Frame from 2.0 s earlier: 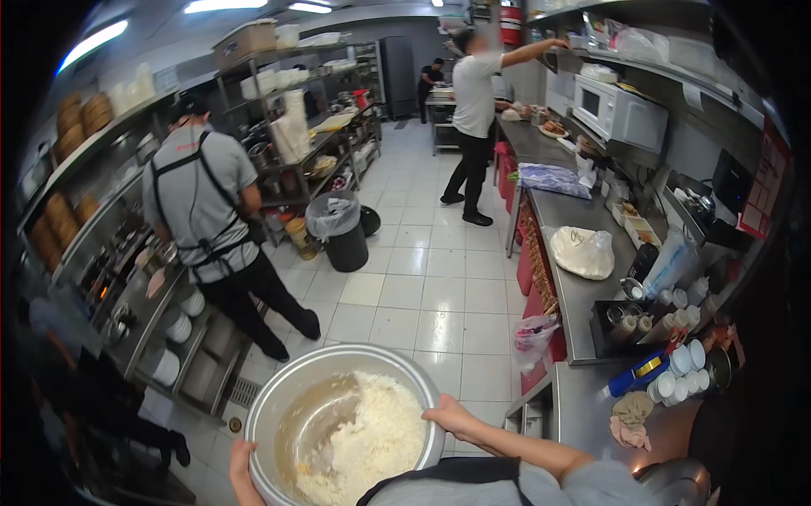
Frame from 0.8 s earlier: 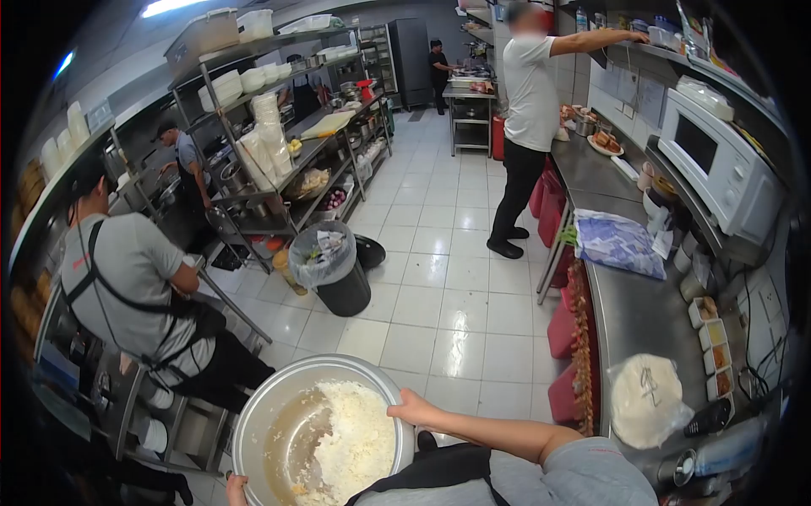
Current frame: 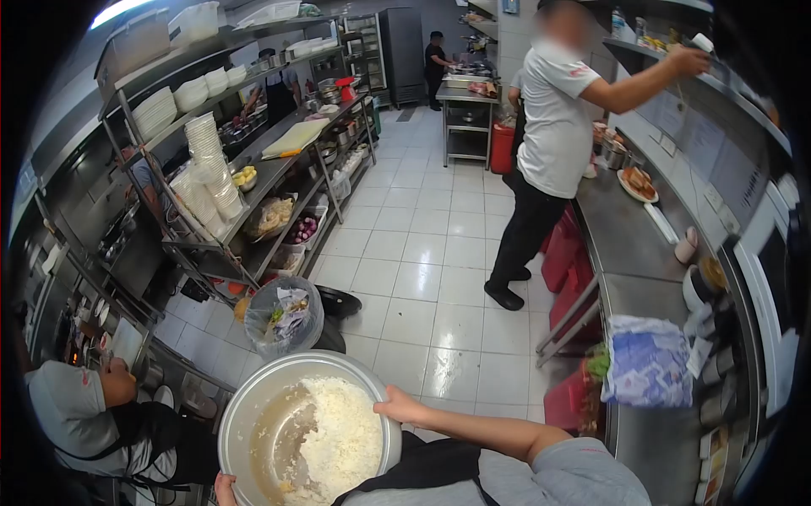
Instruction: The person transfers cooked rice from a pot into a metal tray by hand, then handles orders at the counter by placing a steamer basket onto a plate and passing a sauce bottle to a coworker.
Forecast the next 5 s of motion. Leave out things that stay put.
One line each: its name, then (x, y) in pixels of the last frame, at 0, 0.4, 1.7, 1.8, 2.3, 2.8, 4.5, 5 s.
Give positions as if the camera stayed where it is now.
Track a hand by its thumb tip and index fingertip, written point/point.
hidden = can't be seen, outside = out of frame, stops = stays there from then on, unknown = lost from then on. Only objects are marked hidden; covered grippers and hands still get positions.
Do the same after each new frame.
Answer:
large metal rice pot: (310, 436) (315, 323) (382, 161) (387, 152) (397, 132) (420, 107) hidden hidden
left hand: (229, 465)/(234, 456) (235, 352)/(240, 347) (328, 164)/(327, 166) (338, 153)/(337, 157) (353, 136)/(353, 138) (386, 104)/(386, 106) unknown
right hand: (373, 407)/(378, 397) (378, 296)/(380, 299) (424, 155)/(425, 161) (427, 145)/(428, 151) (428, 126)/(427, 129) (448, 106)/(448, 110) unknown

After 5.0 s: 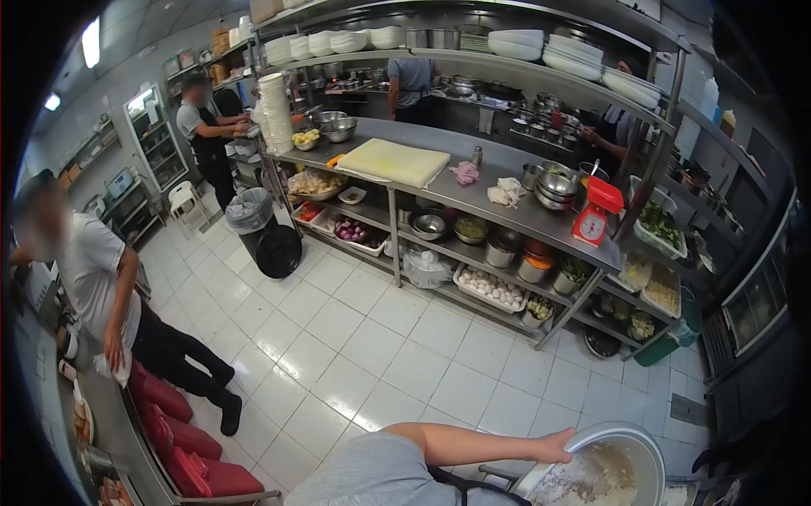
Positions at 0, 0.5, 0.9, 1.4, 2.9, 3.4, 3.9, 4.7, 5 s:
large metal rice pot: hidden (596, 482) outside outside outside outside outside stops
slab of crusted rice: hidden (602, 496) (597, 485) outside hidden outside stops
slab of crusted rice: hidden hidden outside outside outside outside outside (556, 489) (539, 491)

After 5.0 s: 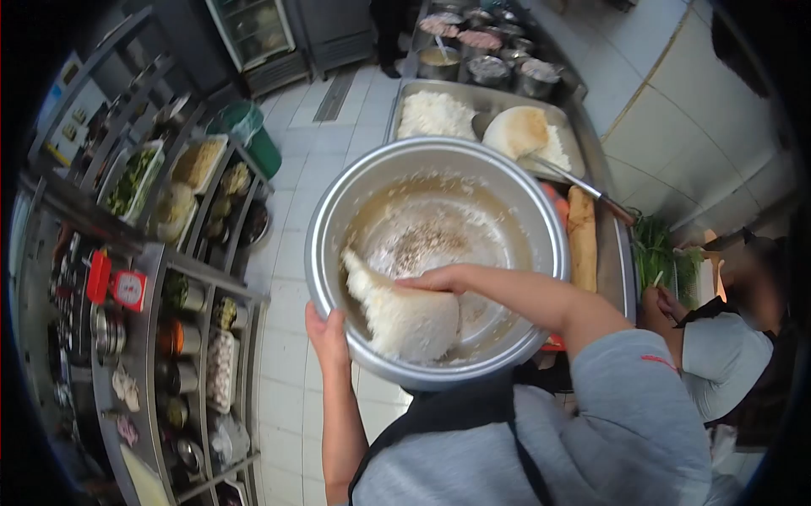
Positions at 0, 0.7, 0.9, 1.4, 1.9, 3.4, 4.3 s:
slab of crusted rice: (405, 312) (403, 300) (424, 283) (424, 260) (410, 254) (530, 130) (531, 135)
right hand: (400, 284)/(401, 302) (434, 282)/(415, 294) (468, 263)/(441, 273) (426, 258)/(416, 268) (420, 212)/(411, 227) (558, 121)/(548, 122) (450, 260)/(436, 238)

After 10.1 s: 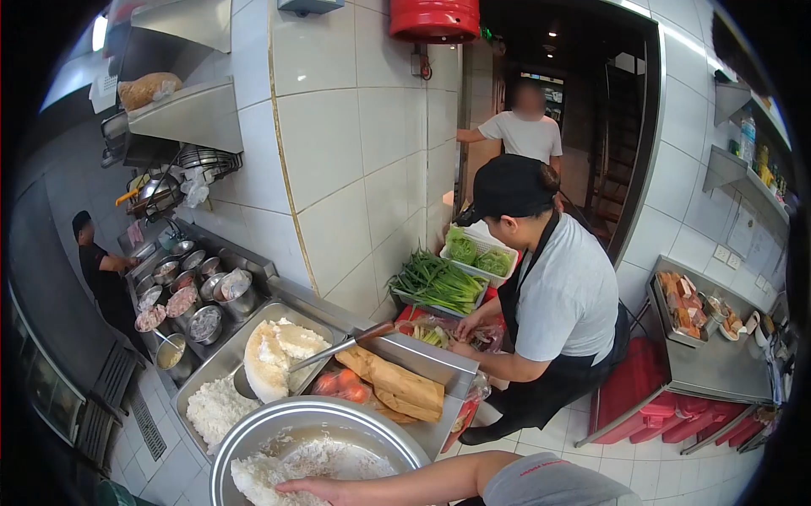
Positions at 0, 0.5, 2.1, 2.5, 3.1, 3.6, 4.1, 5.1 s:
large metal rice pot: hidden (317, 492) hidden (300, 476) outside outside outside outside

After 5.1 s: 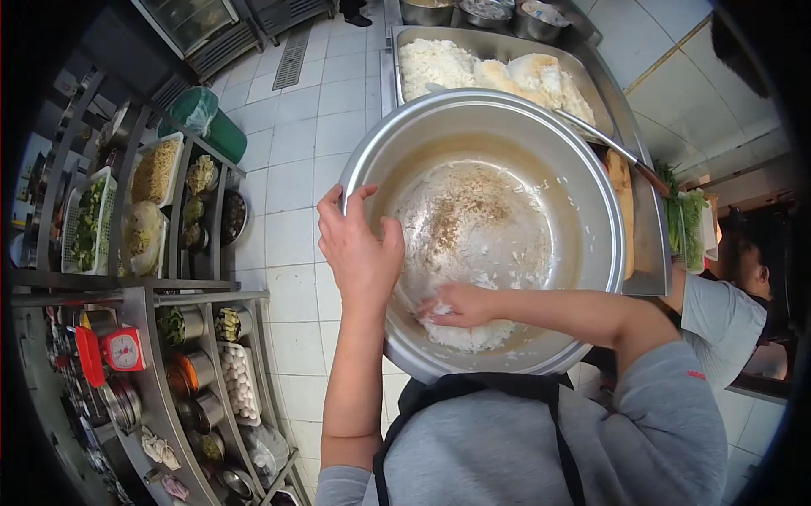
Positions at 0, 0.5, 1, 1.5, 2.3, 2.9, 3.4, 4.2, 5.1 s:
large metal rice pot: (482, 234) (483, 233) (507, 223) (512, 223) (512, 222) (447, 232) (408, 200) (434, 216) (451, 232)
handful of loose rice: (469, 326) (469, 325) (482, 319) (505, 223) (568, 75) hidden hidden hidden hidden
left hand: (382, 223)/(368, 192) (383, 226)/(370, 192) (387, 225)/(377, 189) (389, 226)/(378, 192) (391, 223)/(390, 190) (375, 222)/(375, 193) (401, 217)/(387, 196) (419, 210)/(396, 197) (409, 210)/(395, 197)
right hand: (432, 320)/(425, 315) (437, 313)/(447, 308) (455, 307)/(452, 319) (486, 195)/(468, 214) (568, 80)/(570, 72) (520, 64)/(519, 56) (517, 76)/(515, 66) (508, 83)/(508, 70) (488, 77)/(493, 61)

